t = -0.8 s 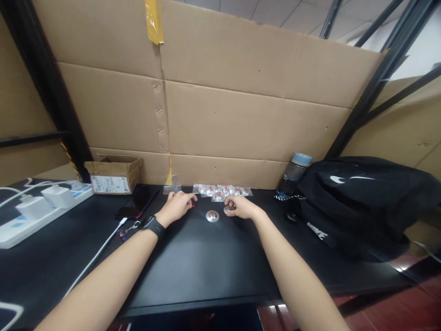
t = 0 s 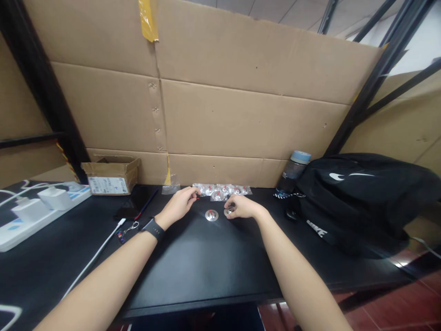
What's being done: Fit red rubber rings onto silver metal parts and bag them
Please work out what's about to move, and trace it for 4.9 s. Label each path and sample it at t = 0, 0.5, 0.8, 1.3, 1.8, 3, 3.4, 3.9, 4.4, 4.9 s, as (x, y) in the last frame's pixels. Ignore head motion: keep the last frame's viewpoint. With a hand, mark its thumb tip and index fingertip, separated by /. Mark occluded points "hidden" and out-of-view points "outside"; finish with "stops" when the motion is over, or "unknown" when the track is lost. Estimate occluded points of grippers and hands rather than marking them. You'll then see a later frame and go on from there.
red rubber ring: (198, 195) (197, 197) (201, 195) (205, 196) (207, 197) (210, 200) (209, 202) (197, 199) (201, 197) (205, 203)
silver metal disc: (228, 211) (226, 204) (218, 195) (211, 196) (211, 196) (207, 198) (207, 199) (194, 199) (198, 196) (205, 199)
silver metal disc: (212, 215) (212, 215) (212, 215) (212, 215) (212, 215) (212, 215) (212, 215) (210, 215) (211, 201) (208, 204)
left hand: (195, 198)/(200, 195) (199, 199)/(201, 196) (202, 197)/(203, 192) (206, 196)/(205, 190) (205, 197)/(206, 191) (208, 200)/(209, 190) (207, 205)/(209, 192) (199, 200)/(202, 193) (203, 199)/(202, 190) (205, 202)/(204, 193)
right hand: (228, 218)/(225, 210) (228, 212)/(221, 204) (216, 202)/(217, 190) (208, 205)/(211, 191) (208, 204)/(211, 191) (212, 199)/(213, 194) (212, 199)/(213, 195) (215, 215)/(210, 215) (212, 200)/(212, 201) (208, 203)/(208, 196)

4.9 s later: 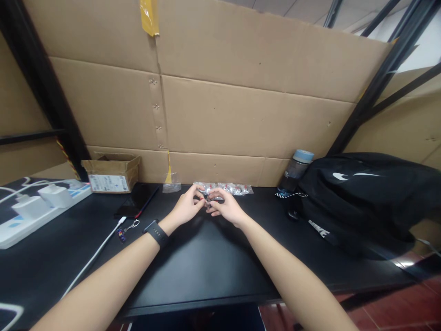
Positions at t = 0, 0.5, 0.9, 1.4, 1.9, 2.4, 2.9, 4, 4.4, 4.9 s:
silver metal disc: (206, 198) (211, 204) (217, 203) (227, 210) (228, 210) (221, 208) (217, 208) (213, 204) (213, 207) (212, 201)
silver metal disc: (209, 203) (213, 206) (217, 205) (227, 212) (228, 212) (221, 210) (217, 210) (213, 205) (213, 208) (212, 202)
small clear plastic bag: (172, 186) (172, 186) (173, 186) (215, 207) (216, 208) (213, 208) (215, 210) (213, 204) (213, 207) (212, 201)
left hand: (206, 201)/(205, 191) (203, 199)/(203, 194) (177, 201)/(178, 197) (213, 244)/(223, 226) (213, 243)/(223, 221) (212, 245)/(222, 226) (210, 246)/(221, 226) (205, 209)/(203, 211) (205, 207)/(204, 203) (205, 208)/(209, 195)
right hand: (209, 202)/(209, 195) (208, 214)/(207, 199) (213, 213)/(210, 199) (229, 222)/(222, 212) (232, 223)/(230, 213) (219, 219)/(220, 208) (220, 214)/(217, 202) (221, 209)/(221, 210) (220, 206)/(215, 204) (219, 204)/(216, 201)

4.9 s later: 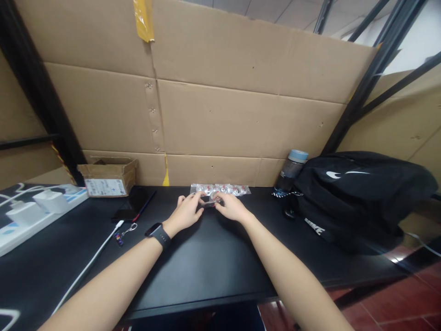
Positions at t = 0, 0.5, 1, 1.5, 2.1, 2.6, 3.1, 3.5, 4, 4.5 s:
silver metal disc: (209, 202) (211, 205) (209, 209) (206, 208) (229, 202) (234, 194) stops
silver metal disc: (209, 203) (211, 206) (209, 210) (206, 209) (229, 202) hidden hidden hidden hidden hidden
small clear plastic bag: (209, 202) (211, 205) (209, 210) (206, 208) (229, 203) (234, 194) stops
left hand: (203, 209)/(207, 197) (203, 206)/(204, 196) (202, 210)/(201, 197) (202, 212)/(198, 200) (204, 217)/(207, 211) (203, 214)/(202, 206) (192, 210)/(191, 202) (191, 204)/(188, 195) stops
right hand: (217, 205)/(213, 202) (219, 208)/(215, 200) (214, 211)/(212, 201) (211, 210)/(212, 200) (236, 203)/(232, 194) (237, 198)/(235, 191) (237, 204)/(240, 193) (239, 207)/(249, 197) (239, 200)/(249, 190) unknown

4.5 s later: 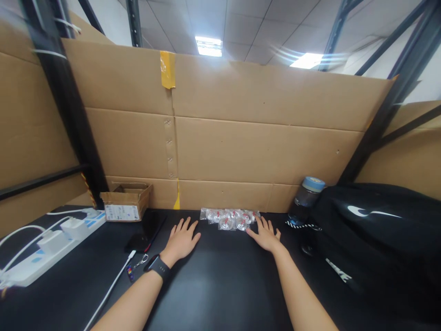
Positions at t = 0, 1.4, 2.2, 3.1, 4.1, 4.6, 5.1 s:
small clear plastic bag: (227, 223) (224, 229) (225, 232) (230, 236) (227, 242) (226, 240) (228, 236)
silver disc with red ring: (227, 222) (225, 228) (227, 230) (230, 231) (228, 237) (227, 242) (226, 245)
left hand: (199, 234)/(197, 222) (199, 235)/(197, 223) (199, 235)/(197, 223) (199, 235)/(197, 223) (207, 233)/(209, 231) (217, 252)/(218, 249) (216, 252)/(218, 247)

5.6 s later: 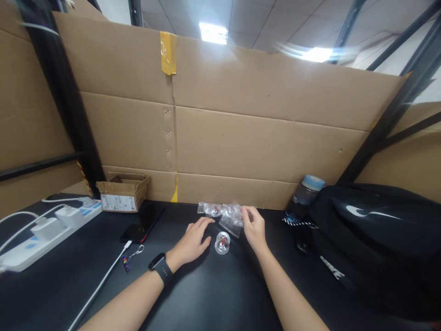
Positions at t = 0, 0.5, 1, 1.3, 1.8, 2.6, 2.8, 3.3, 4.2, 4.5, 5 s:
small clear plastic bag: hidden hidden hidden (237, 221) (241, 218) (224, 228) (225, 228) (225, 234) (226, 237) (228, 227) (219, 230)
small clear plastic bag: (232, 220) (222, 229) (211, 227) (185, 202) (184, 209) stops
left hand: (209, 237)/(216, 223) (220, 242)/(225, 243) (206, 229)/(211, 232) (185, 215)/(189, 210) (201, 221)/(204, 215) (216, 230)/(221, 234) (218, 236)/(221, 234) (219, 242)/(223, 238) (218, 254)/(227, 244) (218, 254)/(228, 242) (212, 245)/(223, 241)
right hand: (244, 210)/(239, 211) (226, 221)/(225, 217) (233, 218)/(233, 211) (239, 229)/(235, 218) (239, 218)/(238, 215) (229, 224)/(231, 225) (229, 224)/(231, 225) (229, 224)/(232, 225) (228, 222)/(228, 225) (237, 213)/(236, 217) (227, 220)/(226, 222)

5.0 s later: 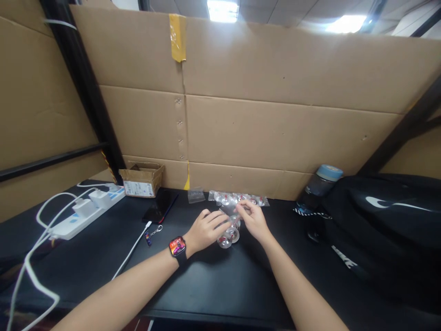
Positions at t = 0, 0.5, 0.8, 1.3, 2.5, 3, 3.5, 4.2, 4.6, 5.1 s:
small clear plastic bag: (230, 214) (194, 194) stops
small clear plastic bag: (243, 198) (243, 198) (243, 198) (242, 203) (236, 212) (229, 216) (194, 189) stops
silver disc with red ring: hidden (240, 199) (240, 199) (241, 203) (227, 229) (226, 229) (226, 229) (226, 229) (226, 229) hidden
clear bag with silver disc: hidden hidden hidden hidden hidden (245, 199) (245, 199) (243, 207) (242, 208) (236, 221)
left hand: (223, 228)/(233, 225) (198, 201)/(200, 195) (199, 205)/(201, 198) (208, 209)/(213, 204) (222, 228)/(227, 218) (224, 227)/(230, 224) (197, 201)/(198, 195) (211, 212)/(216, 204) (222, 225)/(231, 213) (224, 230)/(229, 230)
right hand: (237, 206)/(237, 208) (248, 205)/(245, 201) (246, 211)/(241, 198) (247, 204)/(243, 203) (244, 203)/(243, 194) (236, 208)/(230, 202) (251, 210)/(247, 200) (249, 204)/(248, 202) (245, 202)/(244, 202) (238, 211)/(236, 208)

